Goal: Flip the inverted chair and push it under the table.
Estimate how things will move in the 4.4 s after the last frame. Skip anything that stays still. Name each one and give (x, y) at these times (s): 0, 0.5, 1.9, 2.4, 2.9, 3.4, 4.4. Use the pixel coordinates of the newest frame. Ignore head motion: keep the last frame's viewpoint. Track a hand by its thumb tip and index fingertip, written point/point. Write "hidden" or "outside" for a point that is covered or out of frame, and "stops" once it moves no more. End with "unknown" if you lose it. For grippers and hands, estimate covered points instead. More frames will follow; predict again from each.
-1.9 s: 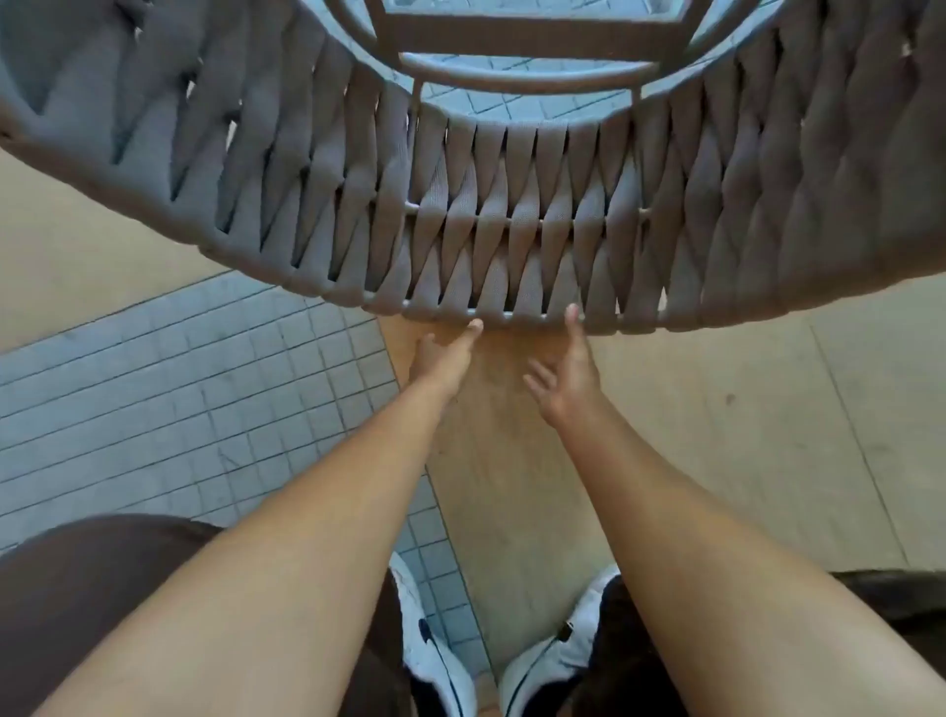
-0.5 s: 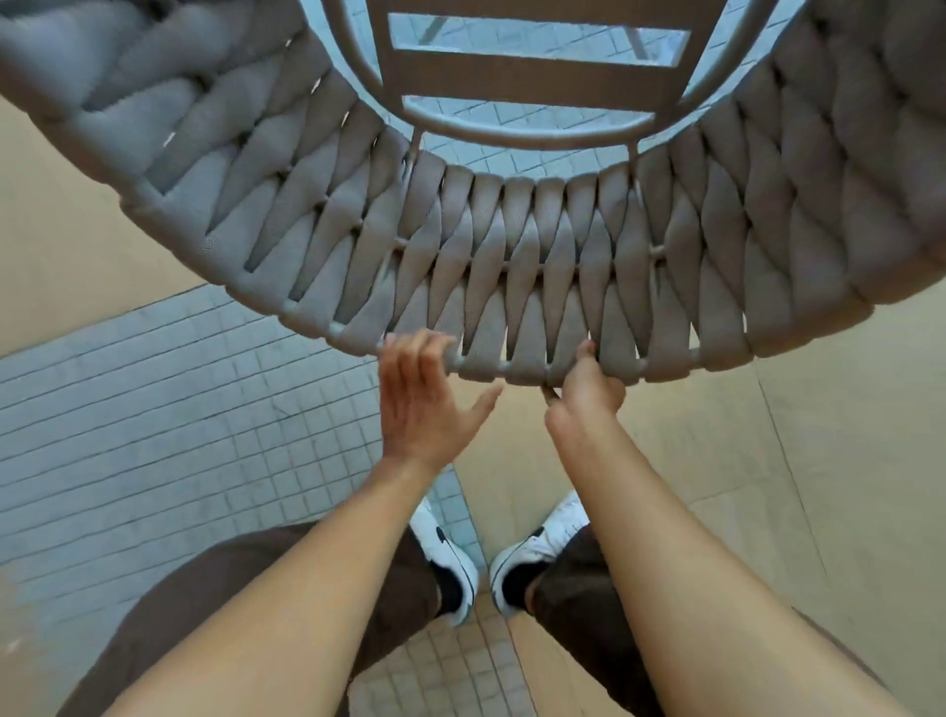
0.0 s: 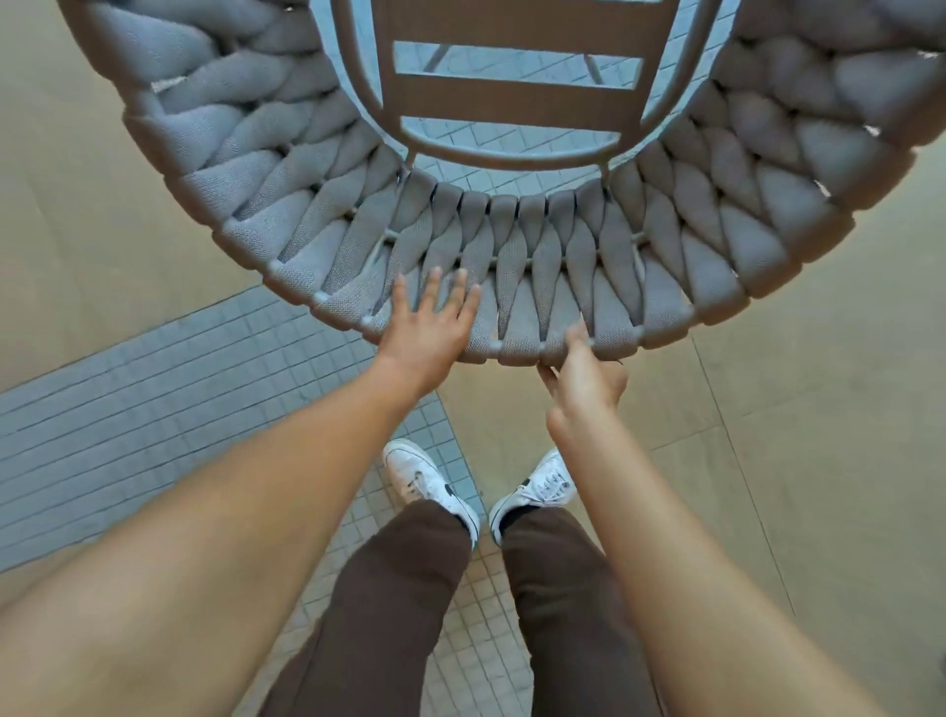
gray woven chair with bare slatted seat: (514, 140) (511, 26) outside outside outside outside outside
left hand: (426, 332)/(473, 277) (381, 219)/(432, 175) outside outside outside outside outside
right hand: (569, 327)/(586, 339) (466, 254)/(494, 195) outside outside outside outside outside

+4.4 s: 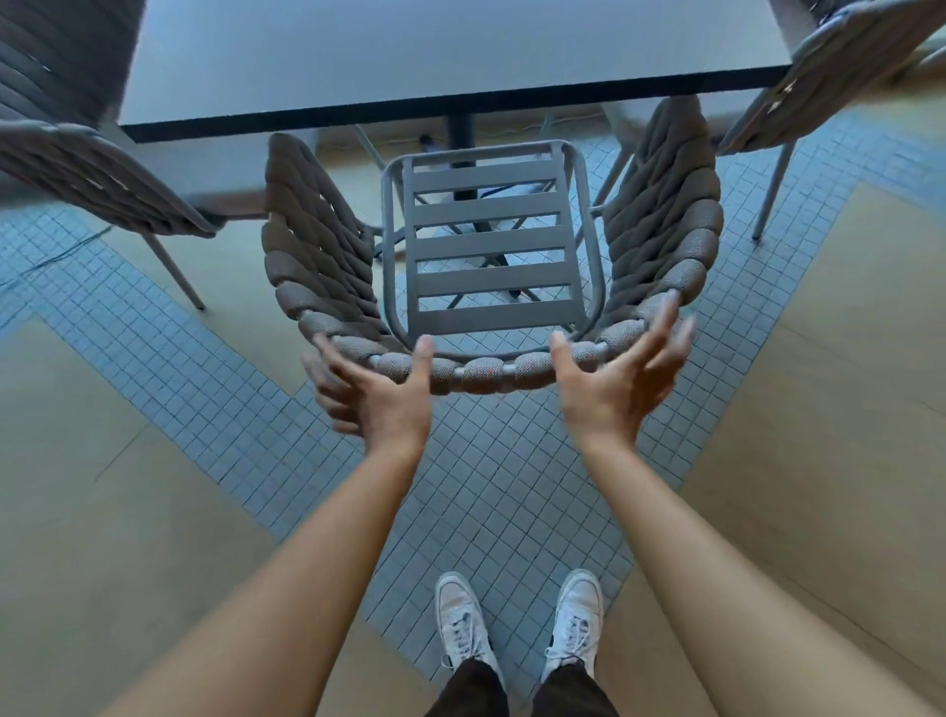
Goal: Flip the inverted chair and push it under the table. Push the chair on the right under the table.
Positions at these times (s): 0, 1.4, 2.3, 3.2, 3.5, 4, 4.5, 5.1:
gray woven chair with bare slatted seat: (492, 266) (503, 283) stops
left hand: (429, 340)/(322, 343) (707, 501)/(666, 421) outside outside outside outside outside outside
right hand: (556, 334)/(661, 304) (788, 492)/(838, 440) outside outside outside outside outside outside

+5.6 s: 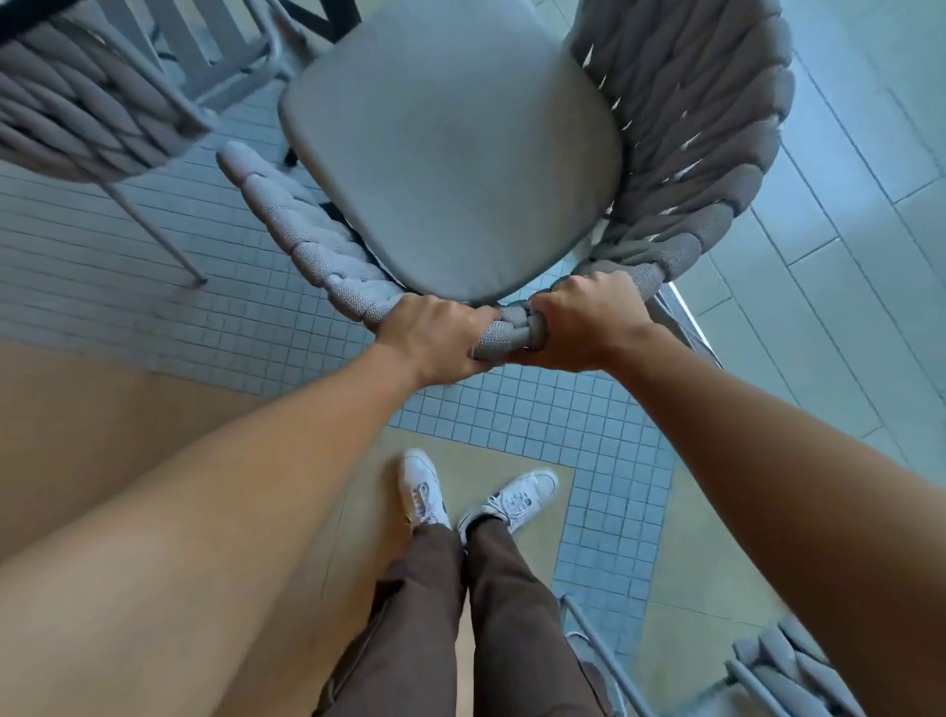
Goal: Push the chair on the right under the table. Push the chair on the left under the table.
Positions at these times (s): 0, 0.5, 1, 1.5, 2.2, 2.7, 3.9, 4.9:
gray woven chair with seat cushion: (488, 177) (465, 156) (465, 155) (454, 153) (449, 151) (460, 137) stops
left hand: (500, 357)/(489, 312) (409, 342)/(413, 307) (516, 339)/(497, 277) (517, 309)/(486, 274) (505, 310)/(474, 277) (509, 312)/(465, 258) outside outside
right hand: (497, 359)/(550, 318) (424, 343)/(482, 314) (554, 316)/(568, 265) (558, 284)/(595, 247) (539, 295)/(586, 252) (537, 282)/(526, 217) outside outside

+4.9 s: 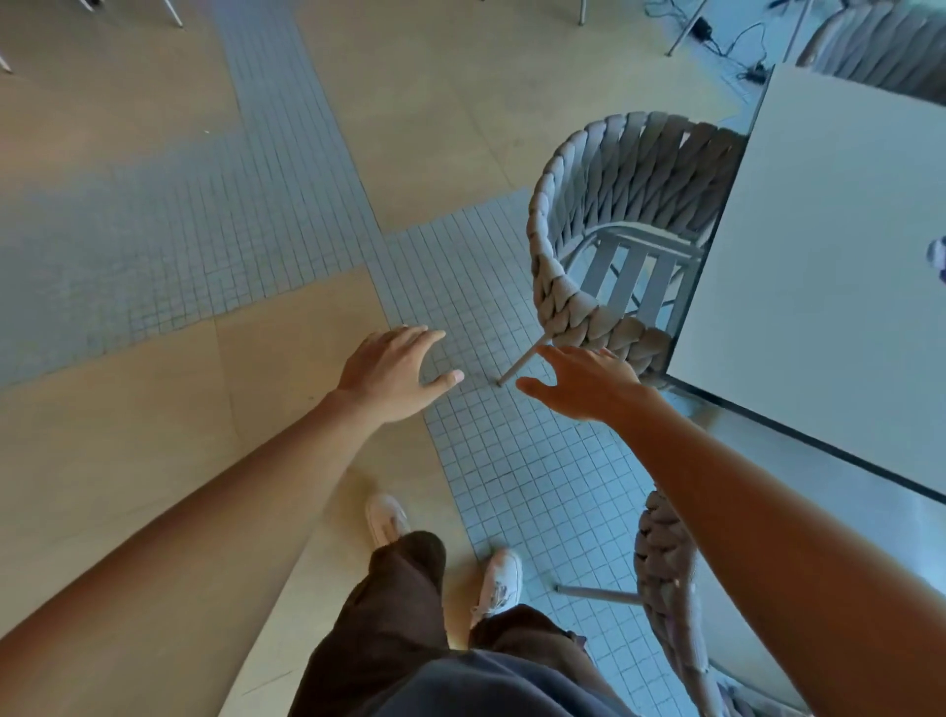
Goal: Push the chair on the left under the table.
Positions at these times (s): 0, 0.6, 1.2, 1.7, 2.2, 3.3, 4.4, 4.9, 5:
left hand: (458, 373)/(436, 329) (388, 222)/(388, 196) (410, 114)/(415, 95) (477, 49)/(479, 36) outside outside outside outside outside
right hand: (518, 379)/(537, 343) (434, 232)/(469, 217) (453, 114)/(490, 103) (511, 59)/(543, 59) (578, 12)/(613, 26) outside outside outside outside

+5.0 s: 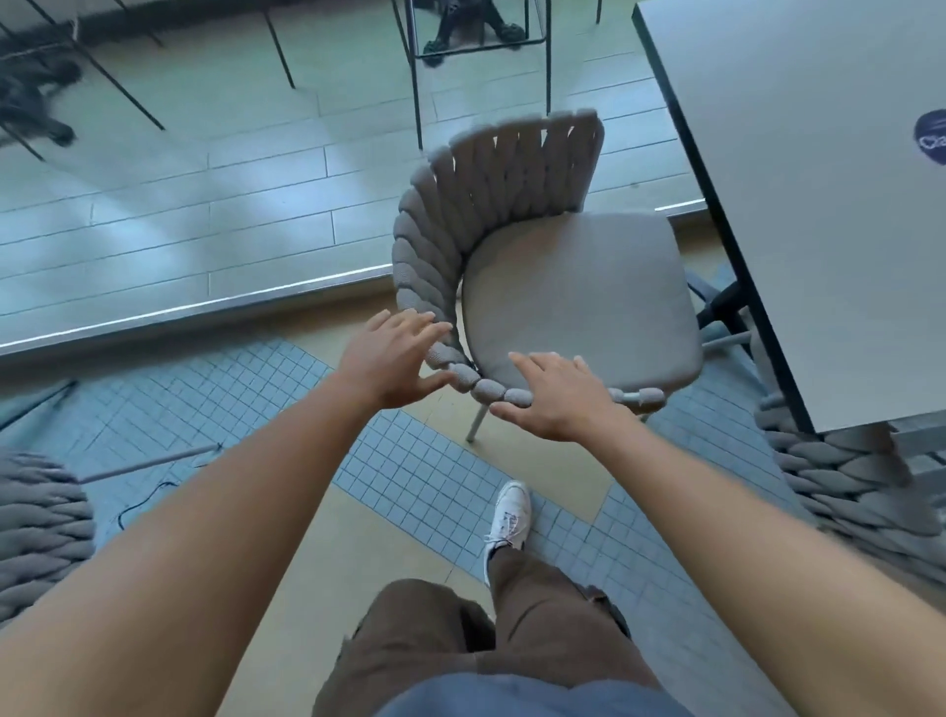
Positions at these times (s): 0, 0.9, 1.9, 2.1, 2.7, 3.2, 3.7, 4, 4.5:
gray woven chair with seat cushion: (550, 281) (533, 282) (530, 313) (538, 306) (575, 284) (596, 288) stops
left hand: (456, 372)/(447, 321) (409, 315)/(432, 315) (397, 348)/(420, 345) (409, 344)/(428, 340) (449, 300)/(469, 300) (471, 310)/(492, 308) (470, 288)/(486, 285) (479, 282)/(494, 273) (500, 248)/(476, 230)
right hand: (492, 400)/(514, 349) (401, 333)/(438, 321) (402, 403)/(438, 409) (418, 389)/(454, 395) (456, 346)/(489, 358) (485, 346)/(519, 363) (468, 312)/(504, 337) (479, 292)/(511, 329) (538, 334)/(548, 390)

